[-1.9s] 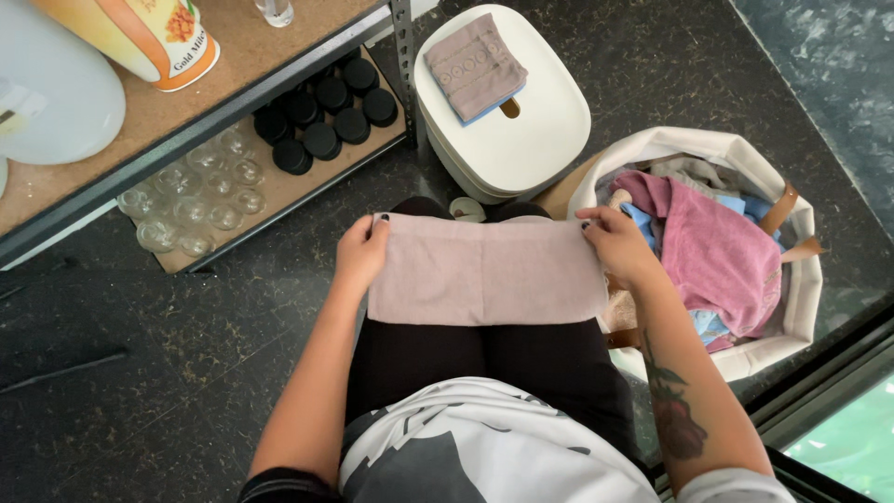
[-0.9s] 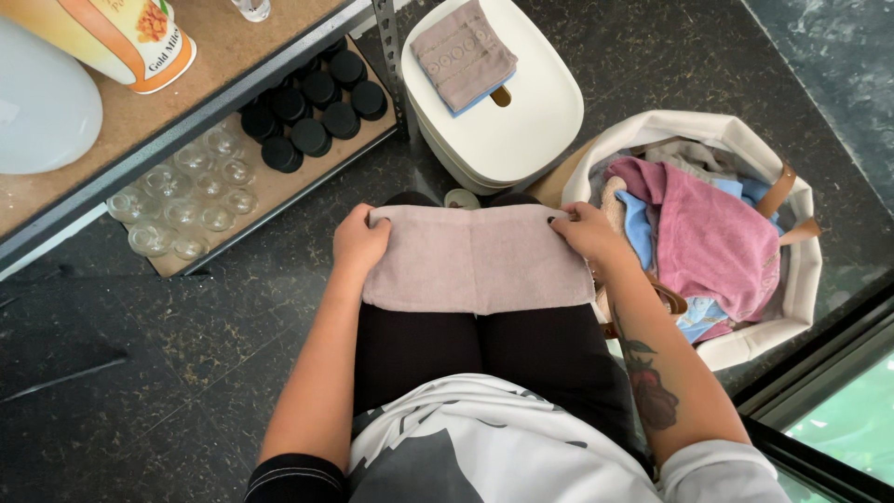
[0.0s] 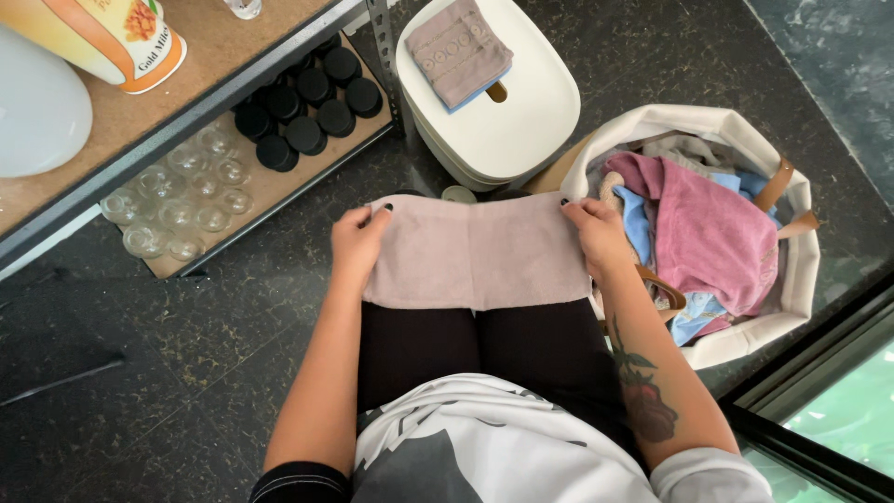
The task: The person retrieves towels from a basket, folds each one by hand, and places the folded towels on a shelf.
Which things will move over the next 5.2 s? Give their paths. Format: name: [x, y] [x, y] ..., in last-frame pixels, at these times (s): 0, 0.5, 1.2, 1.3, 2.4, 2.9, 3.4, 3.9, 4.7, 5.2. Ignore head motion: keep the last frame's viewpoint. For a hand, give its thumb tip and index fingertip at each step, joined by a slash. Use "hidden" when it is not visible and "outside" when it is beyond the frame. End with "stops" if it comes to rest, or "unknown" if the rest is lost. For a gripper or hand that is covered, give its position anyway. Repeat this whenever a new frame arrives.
pale mauve patterned towel: [475, 253] [477, 233] [493, 243] [499, 261] [471, 278] [472, 276] [473, 277] [484, 275] [535, 271] [534, 272]
left hand: [385, 216]/[378, 214] [360, 220]/[345, 198] [340, 232]/[309, 192] [336, 242]/[316, 207] [372, 281]/[356, 271] [380, 259]/[370, 270] [379, 277]/[376, 279] [455, 256]/[445, 223] [492, 328]/[500, 276] [487, 325]/[499, 282]
right hand: [566, 208]/[568, 208] [606, 238]/[617, 211] [655, 257]/[670, 234] [662, 268]/[680, 242] [565, 269]/[567, 249] [500, 282]/[506, 244] [476, 286]/[481, 248] [520, 242]/[515, 226] [554, 241]/[555, 216] [562, 257]/[569, 230]

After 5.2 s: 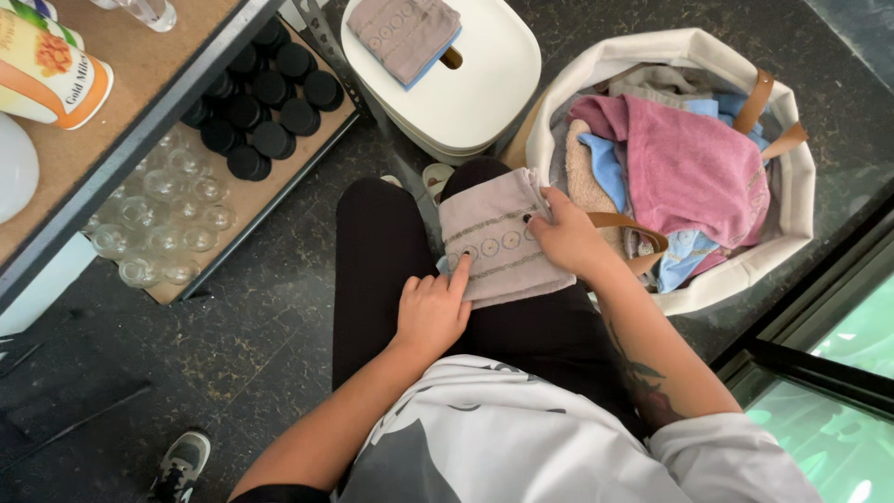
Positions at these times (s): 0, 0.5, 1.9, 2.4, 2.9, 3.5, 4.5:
pale mauve patterned towel: [503, 240] [502, 245] [503, 253] [506, 252] [511, 224] [472, 125] [404, 25]
left hand: [465, 301]/[469, 257] [470, 313]/[475, 274] [456, 208]/[455, 213] [478, 276]/[479, 293] [470, 221]/[487, 224] [418, 119]/[420, 124] [371, 50]/[363, 45]
right hand: [528, 220]/[534, 191] [545, 226]/[553, 199] [534, 194]/[534, 190] [540, 242]/[554, 240] [535, 214]/[521, 188] [517, 93]/[514, 92] [452, 3]/outside

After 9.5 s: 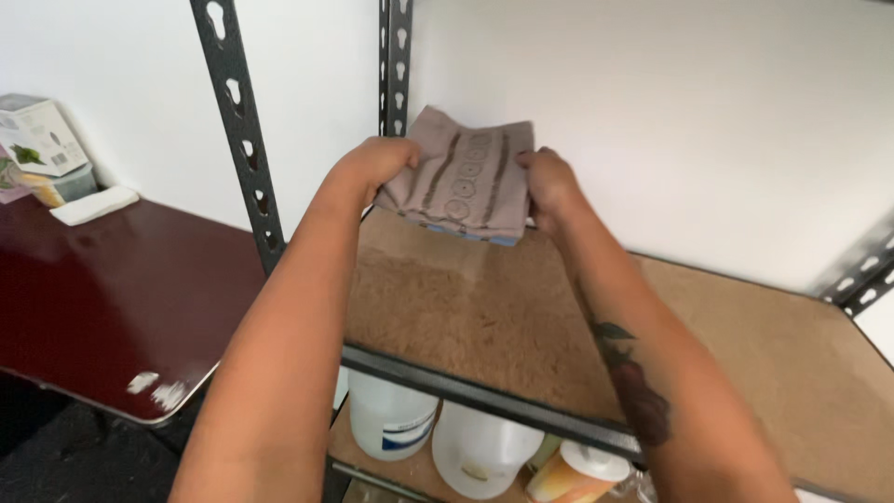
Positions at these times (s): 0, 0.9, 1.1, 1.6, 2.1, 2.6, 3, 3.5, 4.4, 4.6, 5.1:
pale mauve patterned towel: [464, 173] [432, 220] [434, 215] [421, 219] [420, 214] [424, 219] hidden hidden hidden hidden hidden
stack of folded mauve and blue towels: [458, 196] [429, 236] [432, 233] [415, 233] [413, 231] [408, 232] hidden hidden hidden hidden hidden
left hand: [417, 167]/[407, 158] [383, 206]/[366, 209] [421, 196]/[409, 185] [465, 220]/[449, 196] [483, 269]/[477, 247] [471, 275]/[487, 238] outside outside outside outside outside
right hand: [515, 151]/[518, 150] [473, 204]/[488, 183] [454, 209]/[475, 195] [465, 387]/[470, 323] outside outside outside outside unknown

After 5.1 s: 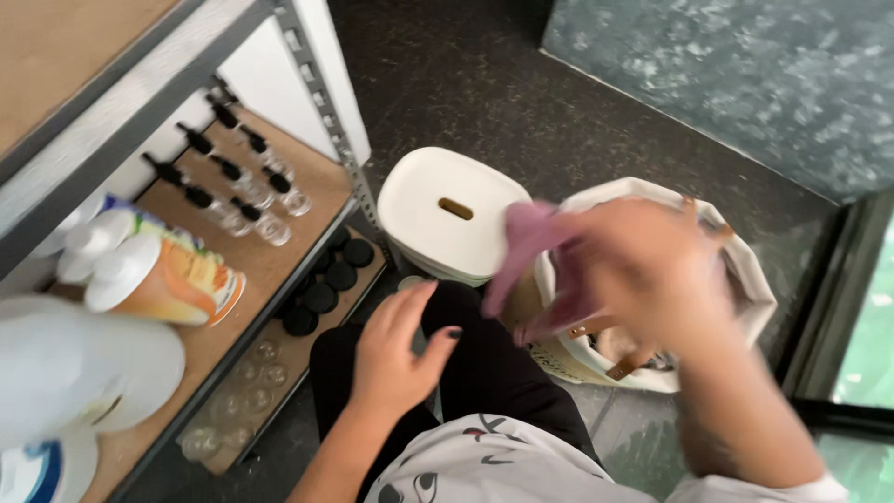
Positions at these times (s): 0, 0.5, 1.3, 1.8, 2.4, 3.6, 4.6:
pink patterned towel: [559, 265] [384, 356] [311, 406] [367, 379] [369, 375] [394, 385] [369, 394]
left hand: [448, 328]/[430, 288] [293, 415]/[296, 376] [111, 502]/[79, 479] [348, 445]/[340, 425] [348, 483]/[345, 465] [305, 396]/[305, 400] outside
right hand: [626, 253]/[549, 231] [441, 290]/[419, 287] [397, 207]/[376, 195] [426, 356]/[415, 340] [459, 334]/[446, 335] [398, 308]/[411, 295] [483, 385]/[480, 382]

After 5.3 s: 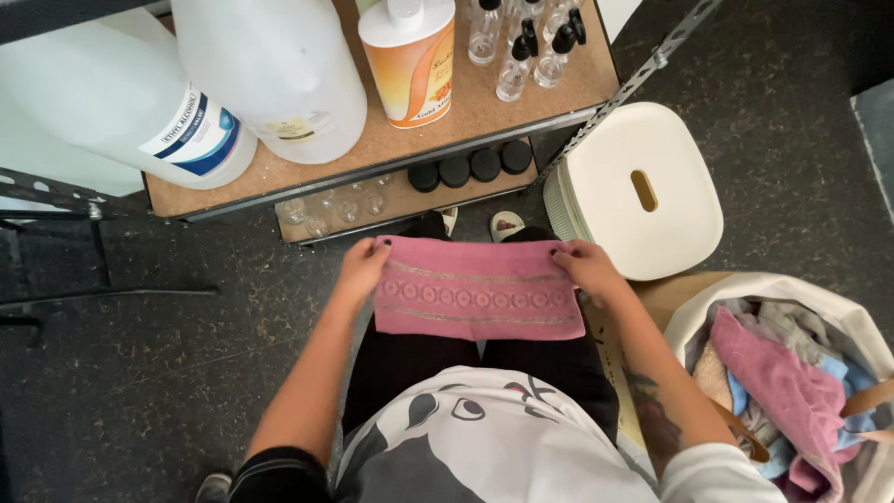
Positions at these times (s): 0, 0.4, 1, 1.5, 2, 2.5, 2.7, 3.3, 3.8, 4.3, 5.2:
pink patterned towel: [476, 289] [480, 288] [479, 282] [487, 256] [486, 289] [491, 288] [492, 288] [488, 291] [487, 297] [478, 285] [454, 300]
left hand: [389, 249]/[386, 248] [410, 247]/[405, 242] [398, 235]/[399, 217] [387, 304]/[396, 298] [406, 291]/[388, 293] [414, 298]/[411, 264] [434, 301]/[430, 249] [481, 329]/[482, 258] [488, 336]/[496, 267] [482, 338]/[488, 263] [448, 309]/[444, 290]
right hand: [553, 257]/[554, 259] [549, 244]/[553, 248] [563, 252]/[561, 233] [599, 302]/[598, 291] [565, 284]/[577, 292] [561, 287]/[557, 266] [549, 299]/[545, 255] [496, 315]/[493, 249] [492, 310]/[492, 259] [467, 321]/[483, 265] [499, 321]/[474, 268]

